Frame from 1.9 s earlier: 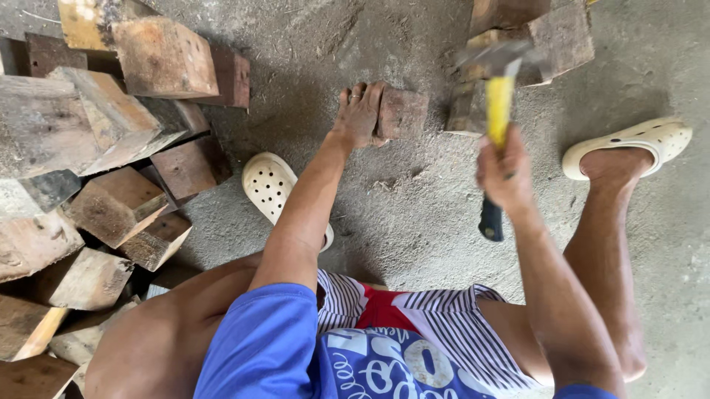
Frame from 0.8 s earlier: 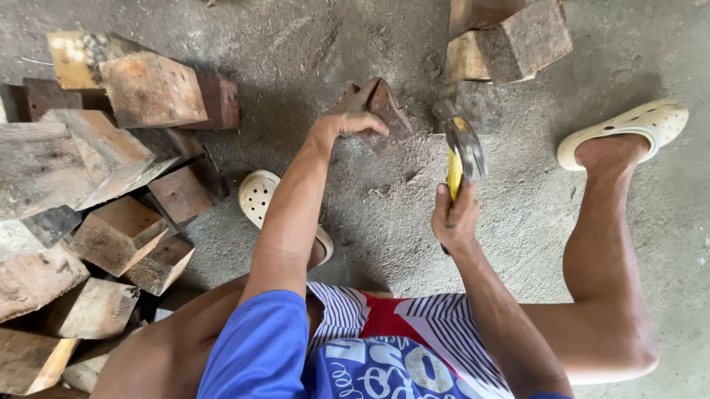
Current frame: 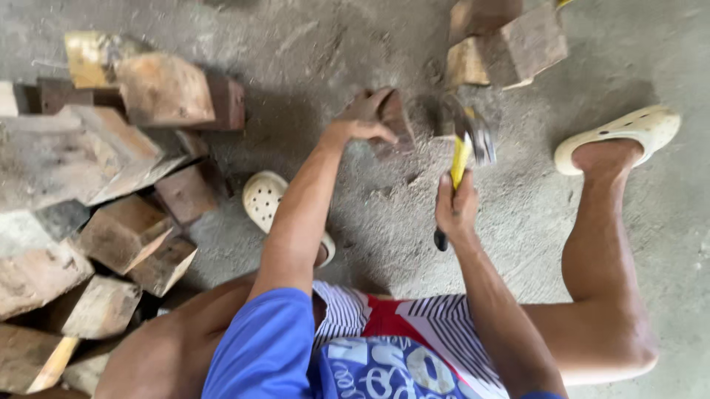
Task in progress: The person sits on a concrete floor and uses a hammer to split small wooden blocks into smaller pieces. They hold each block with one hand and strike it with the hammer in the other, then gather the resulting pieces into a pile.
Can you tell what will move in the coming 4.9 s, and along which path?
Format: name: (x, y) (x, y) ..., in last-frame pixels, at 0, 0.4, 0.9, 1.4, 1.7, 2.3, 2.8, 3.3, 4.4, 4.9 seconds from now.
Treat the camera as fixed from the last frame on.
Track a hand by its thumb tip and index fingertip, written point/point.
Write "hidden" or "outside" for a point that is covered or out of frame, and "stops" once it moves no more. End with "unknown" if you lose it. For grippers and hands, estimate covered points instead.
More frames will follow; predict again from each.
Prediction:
claw hammer with yellow and black handle: (457, 175) (470, 180) (458, 181) (444, 165) (446, 164) (429, 183) (483, 185) (586, 286) (558, 266) (571, 234)
reddish-brown wooden block: (388, 120) (386, 120) (377, 121) (387, 119) (396, 118) (403, 100) (383, 97) (388, 97) (388, 91) (387, 88)
left hand: (395, 146)/(392, 89) (385, 149)/(379, 85) (370, 149)/(363, 98) (374, 136)/(371, 91) (384, 145)/(379, 87) (394, 112)/(387, 74) (392, 132)/(355, 81) (392, 134)/(357, 79) (393, 129)/(358, 70) (392, 126)/(356, 68)
right hand: (446, 180)/(448, 181) (458, 184)/(456, 182) (456, 156)/(442, 161) (429, 144)/(423, 150) (428, 152)/(432, 157) (418, 177)/(422, 167) (479, 202)/(484, 177) (509, 228)/(498, 208) (504, 248)/(485, 210) (515, 206)/(491, 203)

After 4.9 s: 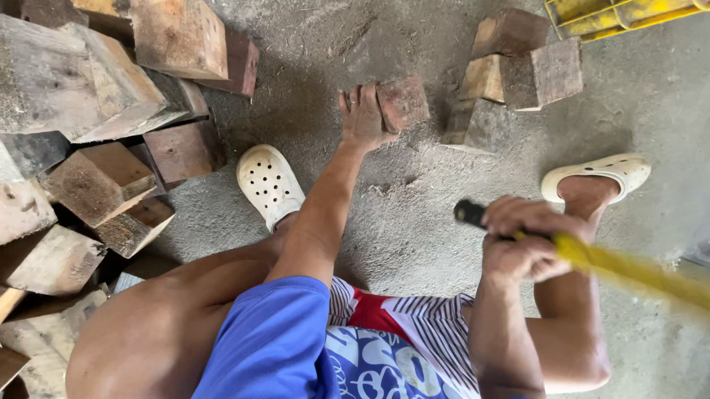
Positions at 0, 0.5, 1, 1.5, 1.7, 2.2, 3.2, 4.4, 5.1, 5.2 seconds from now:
claw hammer with yellow and black handle: (588, 257) (440, 211) (426, 218) (454, 205) (434, 208) (411, 203) (419, 192) (439, 238) (422, 239) (415, 236)
reddish-brown wooden block: (402, 104) (396, 104) (388, 96) (378, 120) (373, 127) (377, 128) (372, 122) outside outside outside
left hand: (401, 141)/(375, 80) (395, 141)/(368, 85) (386, 136)/(382, 66) (382, 149)/(374, 104) (375, 162)/(346, 112) (379, 163)/(350, 112) (378, 151)/(349, 108) outside outside outside
right hand: (536, 227)/(512, 223) (421, 217)/(429, 215) (416, 232)/(428, 213) (439, 212)/(439, 198) (422, 219)/(433, 200) (407, 213)/(414, 197) (412, 199)/(418, 194) (426, 247)/(430, 240) (405, 247)/(418, 233) (403, 253)/(417, 234)

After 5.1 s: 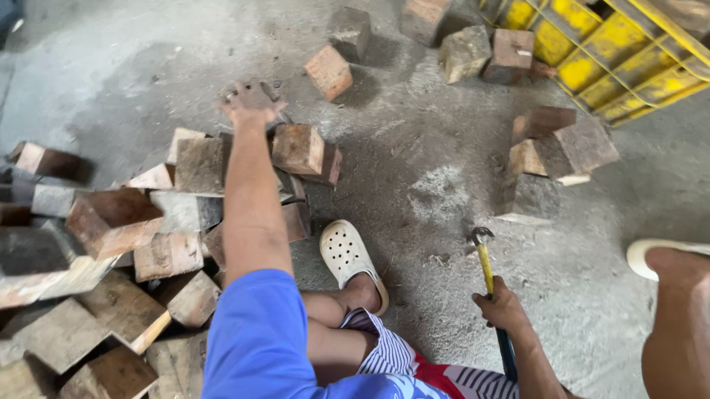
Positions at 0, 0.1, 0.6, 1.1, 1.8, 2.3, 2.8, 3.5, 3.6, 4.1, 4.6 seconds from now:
claw hammer with yellow and black handle: (490, 286) (482, 282) (478, 274) (471, 51) (471, 89) (485, 241) (495, 247) (484, 223) (484, 223) (484, 223) (467, 244)
reddish-brown wooden block: (264, 109) (240, 91) stops
yellowish-tan wooden block: (465, 53) (465, 53) (465, 53) (465, 53) (455, 88) (456, 128) (447, 145) (420, 168) (419, 168) (409, 167) (407, 152)
left hand: (285, 103)/(247, 77) (267, 106)/(230, 77) (276, 76)/(255, 56) (306, 78)/(302, 44) (394, 123)/(408, 95) (417, 141)/(457, 124) (440, 141)/(458, 129) (402, 198)/(405, 149) (402, 198)/(404, 150) (395, 193)/(392, 151) (408, 177)/(394, 137)
right hand: (474, 294)/(489, 280) (472, 299)/(486, 281) (468, 308)/(483, 290) (464, 132)/(495, 79) (473, 158)/(493, 123) (482, 295)/(495, 272) (481, 296)/(494, 276) (422, 183)/(434, 175) (413, 174)/(429, 167) (514, 177)/(526, 171) (460, 259)/(471, 241)

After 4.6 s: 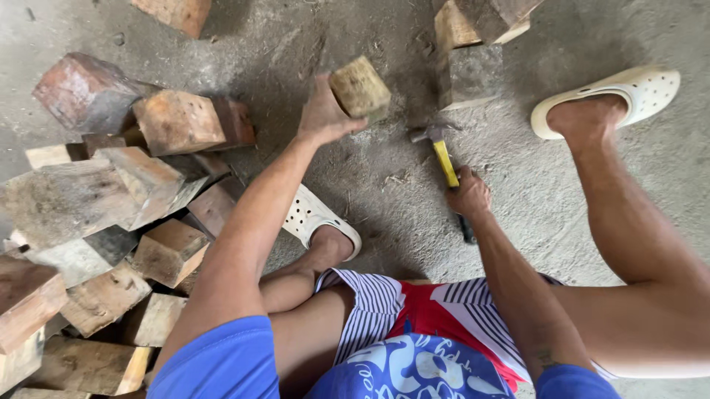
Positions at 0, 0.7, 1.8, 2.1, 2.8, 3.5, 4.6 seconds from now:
claw hammer with yellow and black handle: (453, 181) (454, 182) (420, 49) (420, 155) (427, 150) (447, 112) (457, 149)
yellowish-tan wooden block: (359, 90) (357, 80) (335, 60) (334, 57) (322, 51) (330, 44) (381, 75)
left hand: (368, 123)/(338, 74) (315, 72)/(345, 89) (303, 60)/(325, 75) (300, 56)/(325, 71) (290, 58)/(301, 60) (295, 54)/(306, 58) (396, 120)/(353, 68)
right hand: (448, 193)/(457, 170) (447, 178)/(440, 178) (420, 71)/(416, 73) (423, 169)/(424, 164) (429, 161)/(427, 171) (445, 125)/(444, 136) (454, 178)/(450, 171)

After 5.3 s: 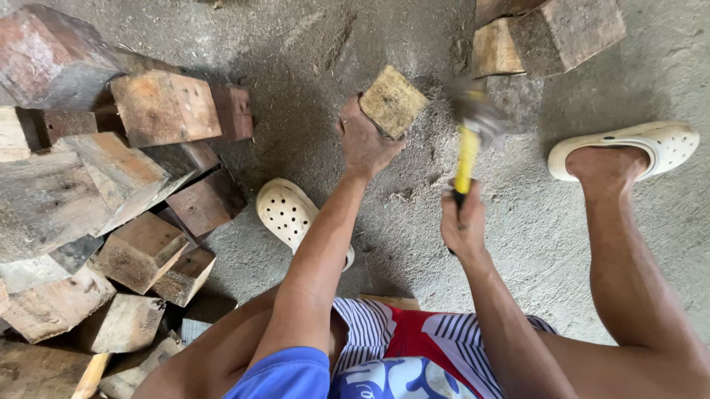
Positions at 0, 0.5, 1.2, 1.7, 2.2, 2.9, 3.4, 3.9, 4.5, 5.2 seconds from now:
claw hammer with yellow and black handle: (464, 180) (477, 120) (490, 23) (471, 120) (461, 7) (465, 165) (459, 185) (445, 198) (452, 188) (464, 196)
yellowish-tan wooden block: (392, 103) (399, 109) (406, 119) (406, 115) (406, 113) (408, 111) (400, 109) (406, 109) stops
left hand: (409, 141)/(369, 94) (411, 146)/(373, 93) (415, 159)/(379, 101) (417, 156)/(378, 97) (418, 156)/(375, 95) (415, 151)/(373, 94) (412, 147)/(371, 91) (412, 152)/(373, 91) (407, 149)/(369, 89) (405, 149)/(372, 87)
right hand: (445, 189)/(447, 190) (469, 133)/(464, 138) (481, 32)/(479, 38) (463, 127)/(464, 136) (453, 16)/(452, 25) (459, 170)/(454, 177) (454, 194)/(461, 196) (437, 205)/(443, 214) (440, 194)/(434, 195) (452, 205)/(443, 208)

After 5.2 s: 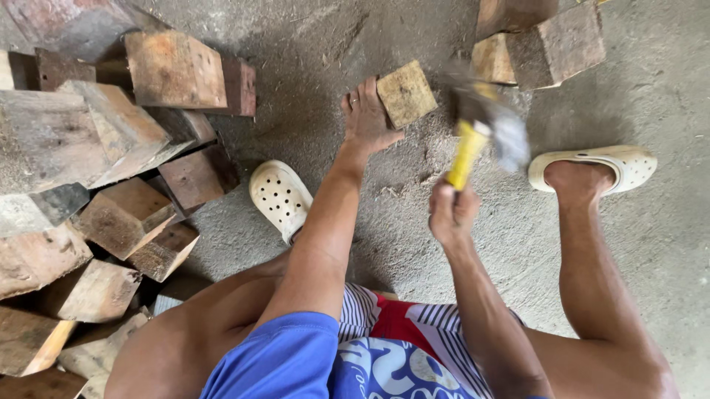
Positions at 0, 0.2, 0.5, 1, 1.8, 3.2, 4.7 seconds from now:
claw hammer with yellow and black handle: (459, 175) (500, 228) (480, 159) (453, 164) (647, 227) (446, 237) (477, 209)
yellowish-tan wooden block: (406, 95) (405, 91) (404, 94) (407, 94) (406, 97) (393, 102) (382, 110)
left hand: (401, 139)/(375, 75) (403, 138)/(373, 77) (401, 141)/(374, 76) (405, 140)/(373, 75) (401, 142)/(373, 77) (402, 128)/(374, 83) (383, 148)/(349, 94)
right hand: (448, 183)/(439, 187) (454, 204)/(454, 194) (465, 171)/(457, 172) (442, 171)/(439, 179) (603, 218)/(589, 222) (436, 256)/(449, 236) (428, 197)/(433, 201)

